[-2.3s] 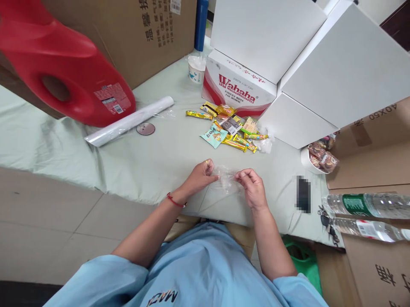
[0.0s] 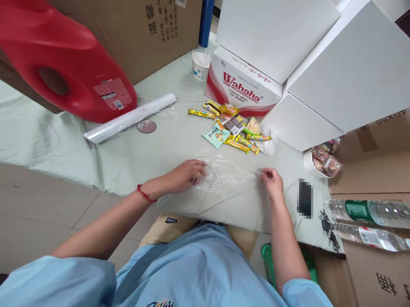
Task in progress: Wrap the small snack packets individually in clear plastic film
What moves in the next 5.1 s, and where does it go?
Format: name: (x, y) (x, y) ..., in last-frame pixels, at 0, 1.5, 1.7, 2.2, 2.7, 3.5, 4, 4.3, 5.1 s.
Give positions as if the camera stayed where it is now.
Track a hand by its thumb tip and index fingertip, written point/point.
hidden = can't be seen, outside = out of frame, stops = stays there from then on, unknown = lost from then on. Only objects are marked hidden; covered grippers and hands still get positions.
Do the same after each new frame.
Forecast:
clear plastic film sheet: (227, 177) (224, 180) (224, 176) (220, 175) (229, 185) (231, 186) (241, 176) (241, 176) (238, 186)
white paper cup with blue pattern: (201, 67) (201, 67) (201, 67) (201, 67) (201, 67) (201, 67) (202, 59) (199, 64) (283, 107)
left hand: (192, 181)/(193, 187) (211, 181)/(212, 183) (206, 185)/(207, 189) (181, 173)/(189, 176) (217, 170)/(219, 158) (191, 129)/(193, 128) (206, 74)/(205, 71) (200, 66)/(198, 71) (265, 110)/(263, 110)
right hand: (261, 171)/(264, 171) (243, 187)/(236, 180) (236, 180)/(234, 170) (245, 176)/(241, 171) (242, 229)/(234, 218) (220, 188)/(215, 175) (221, 190)/(215, 177) stops

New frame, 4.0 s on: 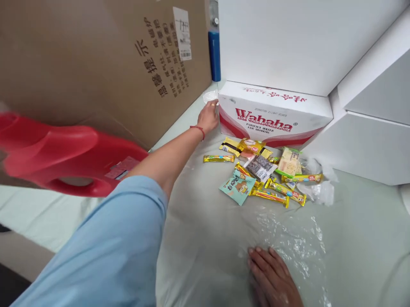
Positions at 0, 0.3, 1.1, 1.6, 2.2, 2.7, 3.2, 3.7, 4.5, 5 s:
clear plastic film sheet: (285, 252) (285, 252) (284, 269) (283, 264) (283, 267) (284, 263) (293, 274) (283, 282) (276, 303) (276, 303)
white paper cup with blue pattern: (212, 101) (209, 106) (353, 154) (364, 152) (374, 151) (353, 156) (323, 190) (291, 226) (265, 213) (262, 210)
white film-wrapped bundle: hidden hidden hidden hidden hidden hidden (346, 186) (346, 186) (305, 165) (353, 156)
left hand: (219, 112)/(219, 108) (213, 106)/(211, 111) (311, 151)/(308, 155) unknown
right hand: (256, 278)/(244, 262) (257, 278)/(244, 263) (254, 276)/(243, 259) (254, 275)/(245, 263) (254, 279)/(248, 271) (254, 279)/(246, 268) (259, 277)/(248, 251) (253, 273)/(243, 254) (297, 182)/(308, 158) (354, 168)/(354, 150)

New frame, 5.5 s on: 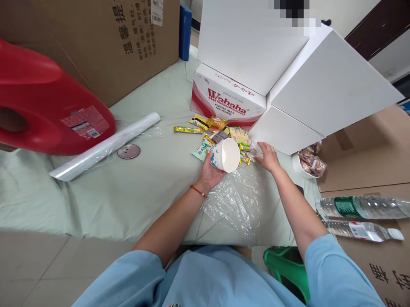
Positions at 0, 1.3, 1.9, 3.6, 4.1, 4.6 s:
left hand: (212, 150)/(220, 148) (206, 149)/(217, 147) (212, 150)/(230, 152) (234, 169)/(236, 168) stops
right hand: (256, 157)/(259, 142) (258, 157)/(256, 149) (249, 168)/(247, 154) (301, 193)/(304, 196) (306, 168)/(305, 168) (302, 164)/(306, 164)

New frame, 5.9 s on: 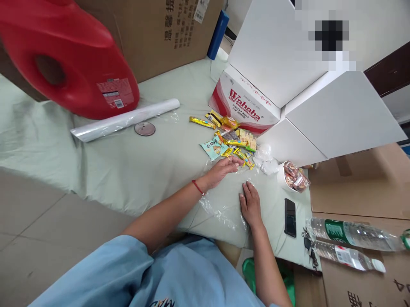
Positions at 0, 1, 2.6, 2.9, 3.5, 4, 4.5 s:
clear plastic film sheet: (227, 198) (224, 192) (217, 197) stops
green-edged cracker packet: (247, 139) (247, 139) (247, 139) (246, 138) (255, 138) (253, 139) (258, 197)
left hand: (241, 163)/(243, 163) (207, 184)/(196, 178) (207, 181)/(211, 170) stops
right hand: (240, 194)/(241, 184) (243, 190)/(244, 181) (270, 177)/(268, 175) (254, 142)/(253, 141) (249, 137)/(254, 137) (249, 137)/(254, 142) (261, 203)/(263, 199)

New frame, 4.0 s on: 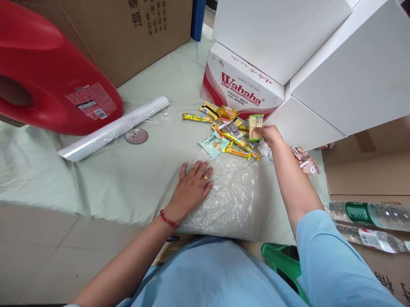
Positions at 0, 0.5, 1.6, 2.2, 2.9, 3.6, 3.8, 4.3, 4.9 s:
clear plastic film sheet: (224, 196) (224, 196) (224, 196) (224, 196) (224, 196) (220, 195) (222, 193) (227, 182) (226, 177)
green-edged cracker packet: (256, 127) (269, 190) (284, 181) (226, 183) (224, 183) (227, 186) stops
left hand: (212, 181)/(214, 170) (212, 181)/(215, 169) (214, 181)/(216, 167) (212, 179)/(216, 167) (209, 181)/(213, 170) (180, 215)/(197, 204) (192, 201)/(197, 200) (206, 188)/(205, 173) (187, 179)/(193, 173)
right hand: (252, 126)/(258, 130) (273, 195)/(275, 190) (276, 191)/(282, 175) (230, 190)/(227, 175) (229, 192)/(225, 178) (239, 236)/(235, 226) (247, 223)/(240, 222) (246, 180)/(246, 181) (244, 165)/(241, 160)

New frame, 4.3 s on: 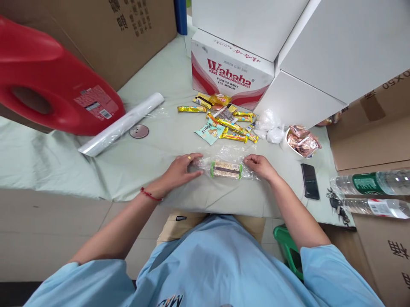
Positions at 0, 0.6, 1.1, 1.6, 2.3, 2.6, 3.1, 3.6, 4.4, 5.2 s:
clear plastic film sheet: (225, 165) (225, 162) (227, 162) (225, 162) (224, 167) (229, 169) (228, 169) (235, 175) (223, 167) (216, 168)
green-edged cracker packet: (226, 170) (226, 170) (229, 168) (229, 167) (223, 169) (226, 168) (226, 169) (229, 170) (222, 166) (216, 168)
left hand: (204, 170)/(203, 159) (184, 162)/(189, 157) (225, 172)/(231, 169) (226, 169)/(231, 163) (194, 151)/(189, 147) (219, 161)/(201, 141) (208, 159)/(207, 157) (229, 186)/(231, 170) (227, 186)/(231, 175) (210, 197)/(217, 194)
right hand: (243, 161)/(244, 164) (241, 148)/(238, 145) (226, 153)/(230, 152) (230, 152)/(232, 151) (223, 178)/(217, 175) (220, 183)/(216, 176) (221, 186)/(218, 181) (253, 178)/(250, 177) (228, 163)/(228, 165) (208, 173)/(213, 160)

